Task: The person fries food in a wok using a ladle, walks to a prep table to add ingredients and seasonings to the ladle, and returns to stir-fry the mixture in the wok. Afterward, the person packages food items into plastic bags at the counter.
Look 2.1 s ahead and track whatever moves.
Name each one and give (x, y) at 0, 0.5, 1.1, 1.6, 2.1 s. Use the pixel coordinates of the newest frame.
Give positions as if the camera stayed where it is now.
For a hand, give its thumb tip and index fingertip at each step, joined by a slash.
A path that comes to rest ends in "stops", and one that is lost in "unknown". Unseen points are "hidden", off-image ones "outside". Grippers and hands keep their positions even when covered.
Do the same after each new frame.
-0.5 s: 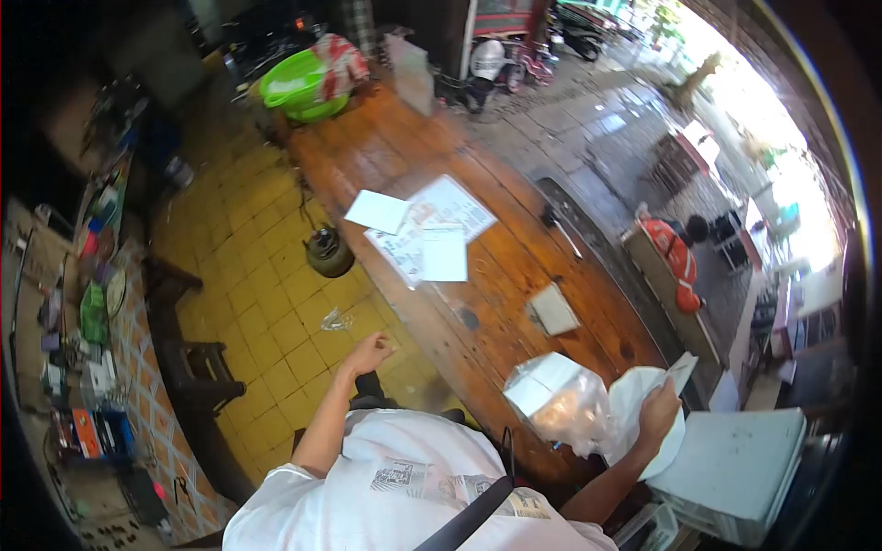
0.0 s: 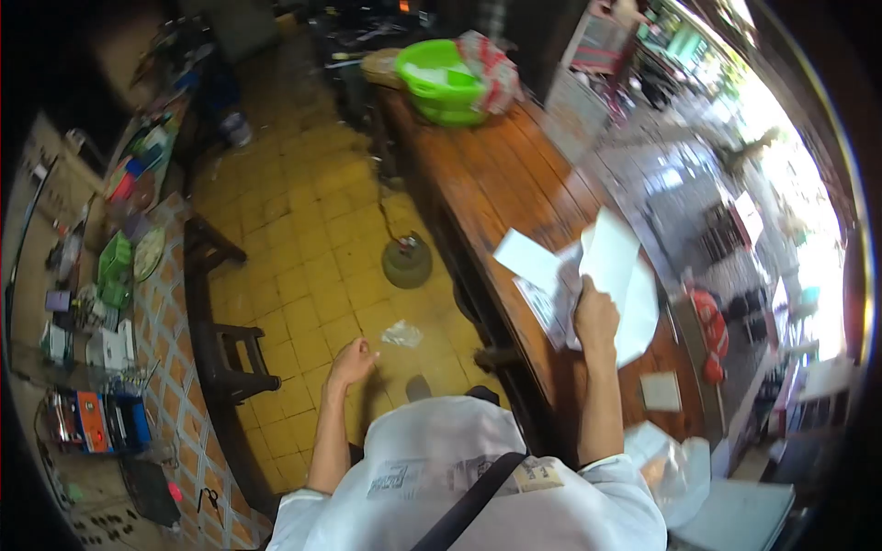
white wrapping paper sheets: (617, 287) (537, 251) stops
left hand: (378, 356)/(365, 344) (286, 290)/(283, 292) (250, 232)/(251, 237) (251, 108)/(250, 112) (305, 66)/(305, 69)
right hand: (588, 296)/(587, 283) (466, 198)/(478, 185) (292, 93)/(286, 104) (288, 45)/(285, 48) (310, 15)/(315, 15)

